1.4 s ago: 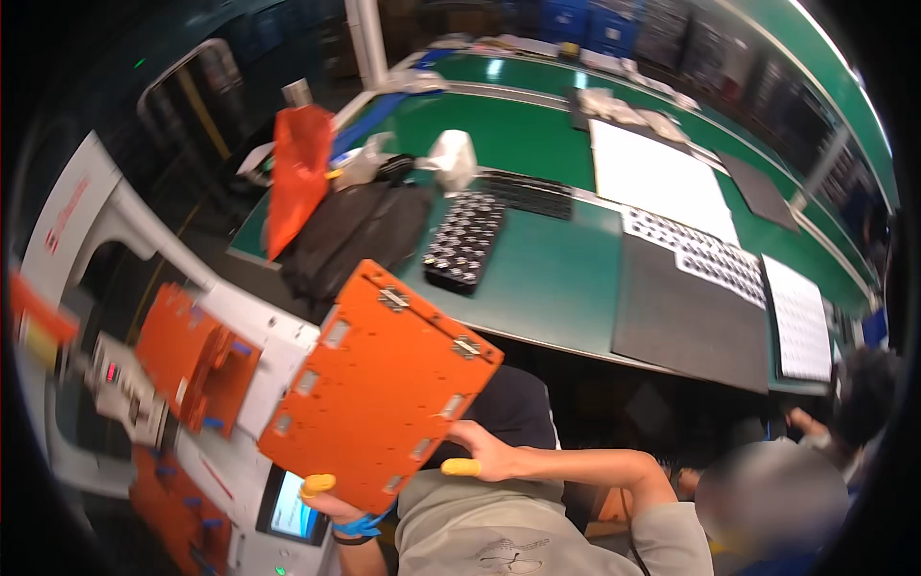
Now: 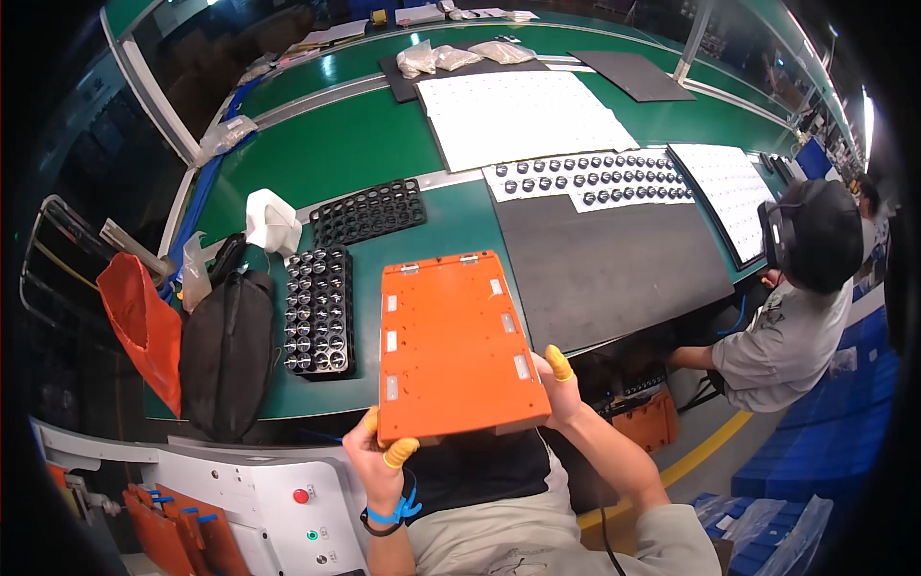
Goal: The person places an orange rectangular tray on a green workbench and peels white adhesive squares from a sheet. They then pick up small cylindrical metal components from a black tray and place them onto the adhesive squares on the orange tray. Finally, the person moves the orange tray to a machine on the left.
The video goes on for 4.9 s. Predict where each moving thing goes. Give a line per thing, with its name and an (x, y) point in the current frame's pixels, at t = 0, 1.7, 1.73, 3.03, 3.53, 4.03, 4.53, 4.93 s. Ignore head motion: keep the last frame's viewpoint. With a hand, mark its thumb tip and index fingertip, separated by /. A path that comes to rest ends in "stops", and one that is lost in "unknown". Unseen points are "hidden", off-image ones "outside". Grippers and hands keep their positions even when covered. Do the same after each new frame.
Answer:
orange hinged tray: (455, 346) (445, 248) (439, 249) stops
white square plate with black lens: hidden (484, 246) (484, 246) (574, 206) (556, 251) stops
white square plate with black lens: hidden (497, 282) (497, 282) (576, 216) (580, 254) (573, 209) (572, 202) (569, 198)
left hand: (417, 439)/(404, 416) (443, 388)/(406, 366) (442, 387)/(405, 365) (442, 391)/(404, 366) stops
right hand: (546, 344)/(492, 340) (470, 131)/(465, 132) (470, 141)/(464, 141) (559, 204)/(576, 203) (580, 256)/(597, 243) (581, 214)/(581, 200) (576, 205)/(579, 191) (553, 251)/(576, 245)

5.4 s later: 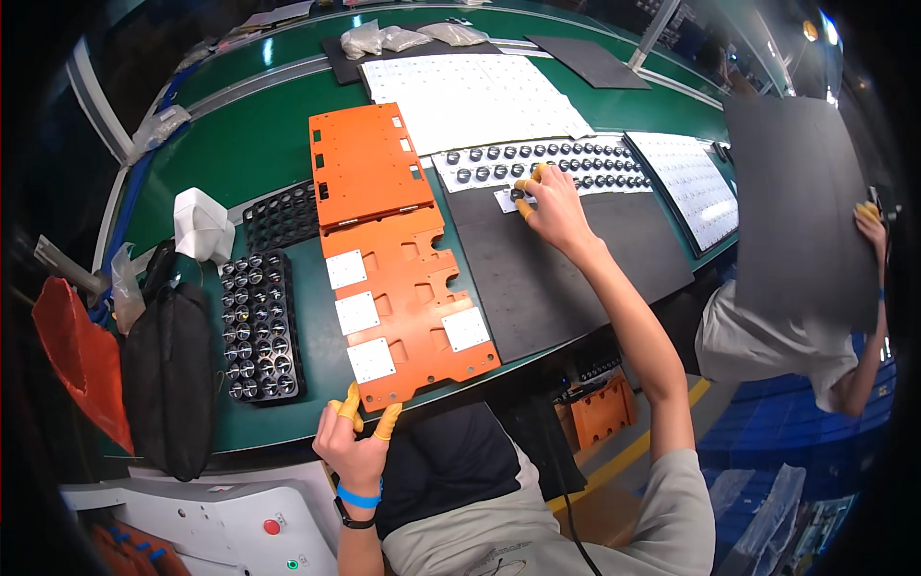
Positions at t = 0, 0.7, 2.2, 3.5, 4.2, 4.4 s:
white square plate with black lens: (465, 328) (465, 328) (468, 329) (501, 234) (492, 201) (492, 198)
right hand: (523, 202)/(522, 188) (510, 202)/(519, 190) (474, 312)/(489, 330) (523, 242)/(526, 237) (500, 206)/(504, 190) (499, 200)/(504, 185)

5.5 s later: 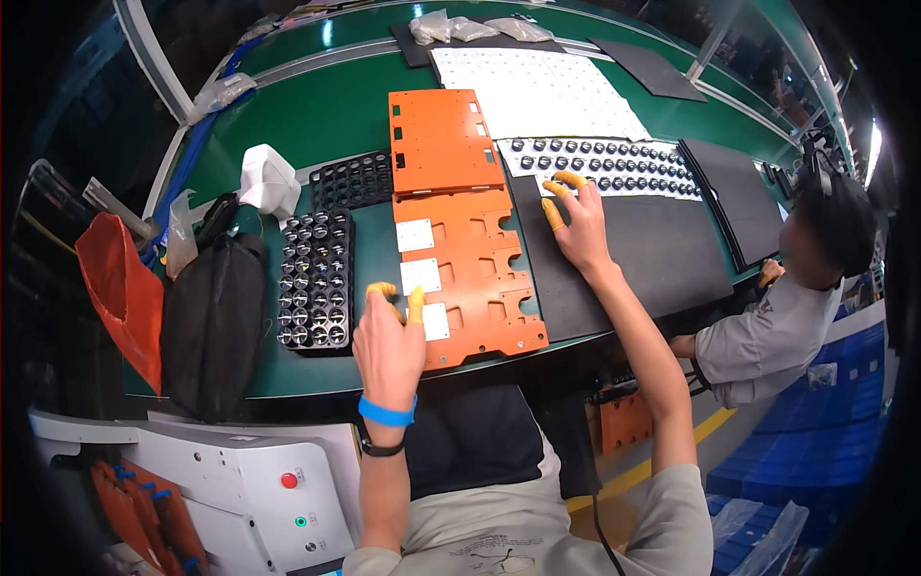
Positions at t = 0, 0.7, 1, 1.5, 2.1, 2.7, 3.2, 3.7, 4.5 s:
white square plate with black lens: (420, 275) (415, 271) (440, 320) (487, 280) (526, 188) (531, 185) stops
white square plate with black lens: (432, 321) (429, 320) (420, 395) (436, 367) (452, 340) (453, 339) (450, 340) (627, 277) (695, 213)
left hand: (414, 296)/(391, 298) (392, 270)/(385, 276) (419, 322)/(445, 321) (476, 296)/(494, 294) (452, 294)/(477, 284) (452, 293)/(480, 282) (446, 285)/(473, 275) (429, 260)/(410, 241) (392, 225)/(374, 244)
right hand: (548, 207)/(550, 188) (556, 202)/(555, 188) (533, 244)/(534, 222) (504, 295)/(506, 268) (538, 193)/(535, 177) (538, 188)/(539, 170) (464, 354)/(469, 316) (625, 286)/(631, 266) (695, 219)/(704, 212)

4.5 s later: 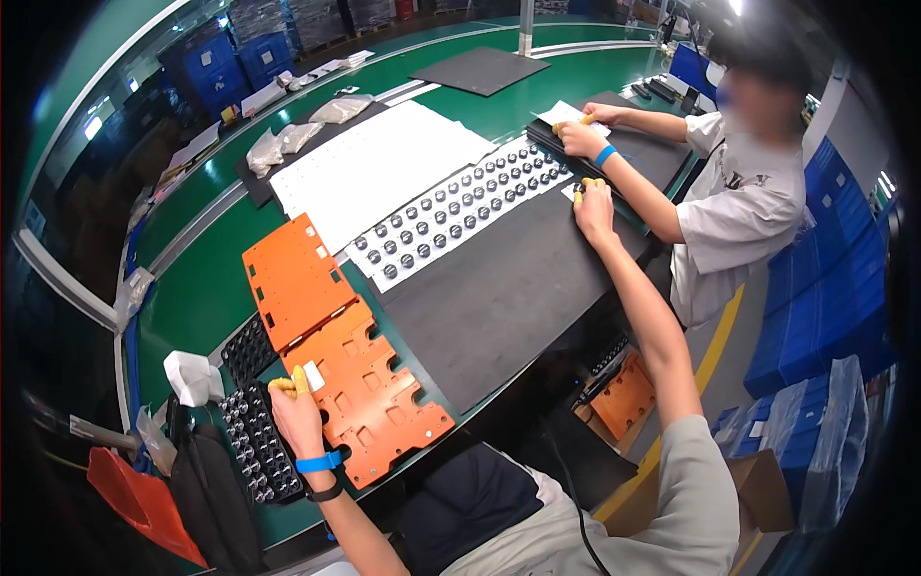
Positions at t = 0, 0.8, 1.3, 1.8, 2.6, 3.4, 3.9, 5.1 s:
white square plate with black lens: (309, 377) (309, 379) (356, 398) (466, 364) (568, 202) (574, 196) (575, 195) (567, 187)
left hand: (296, 369)/(293, 390) (293, 374)/(295, 388) (333, 399)/(333, 402) (439, 375)/(439, 374) (449, 358)/(429, 361) (450, 364)/(430, 370) (453, 360)/(432, 369) (468, 370)/(441, 374)
right hand: (579, 194)/(585, 182) (575, 188)/(576, 171) (510, 282)/(491, 261) (471, 385)/(447, 352) (571, 207)/(571, 194) (568, 197)/(599, 179) (566, 198)/(591, 186) (390, 173)/(405, 151)

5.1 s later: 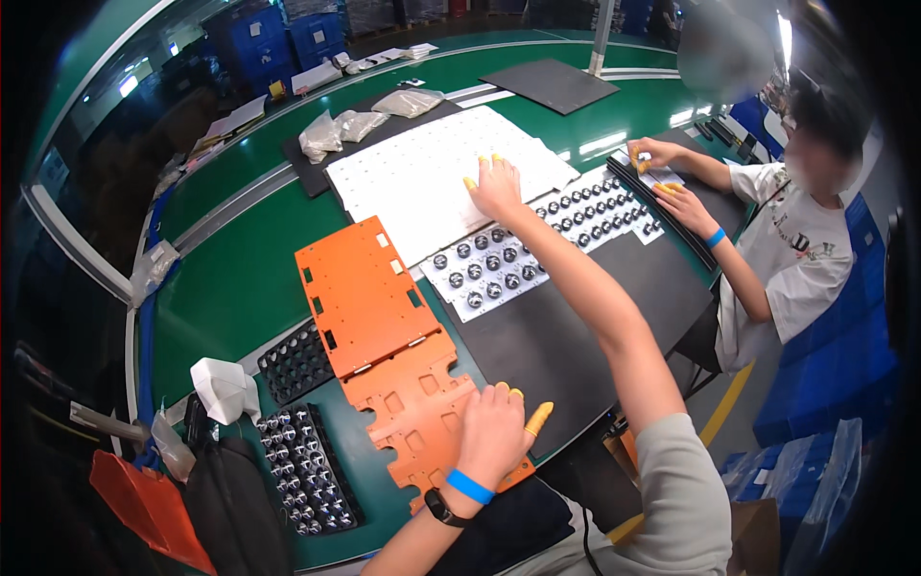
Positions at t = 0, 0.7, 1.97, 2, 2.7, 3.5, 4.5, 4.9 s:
right hand: (465, 182)/(482, 160) (419, 183)/(442, 159) (381, 214)/(365, 196) (382, 213)/(366, 195) (427, 208)/(402, 198) (517, 189)/(521, 187) (452, 214)/(467, 202) (458, 206)/(464, 205)

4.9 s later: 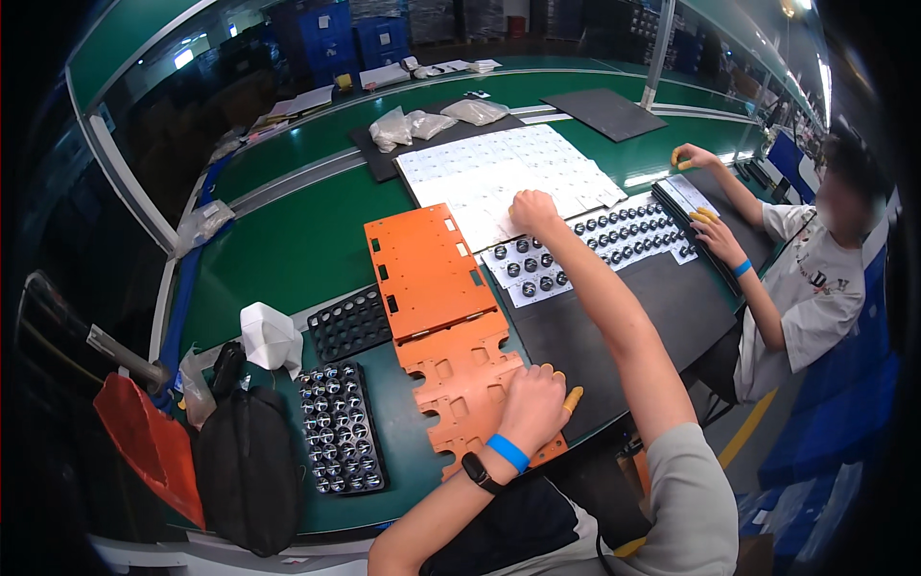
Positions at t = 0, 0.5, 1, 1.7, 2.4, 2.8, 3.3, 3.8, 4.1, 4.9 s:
small stack of white squares: (517, 222) (531, 216) (527, 203) (502, 205) (510, 183) (523, 239) (511, 308) (538, 332) (543, 352) (571, 369)
left hand: (575, 393)/(554, 391) (578, 393)/(557, 390) (575, 396)/(557, 391) (570, 400)/(558, 392) (577, 388)/(559, 385) (556, 337)/(546, 335) (488, 280)/(532, 279) (519, 308)/(544, 300) (533, 321)/(560, 321) (574, 346)/(588, 342)
right hand: (517, 210)/(522, 210) (534, 204)/(535, 206) (528, 192)/(526, 188) (506, 198)/(506, 196) (515, 188)/(508, 183) (530, 246)/(517, 232) (527, 331)/(518, 309) (540, 345)/(525, 312) (530, 283)/(524, 267) (511, 195)/(506, 190)

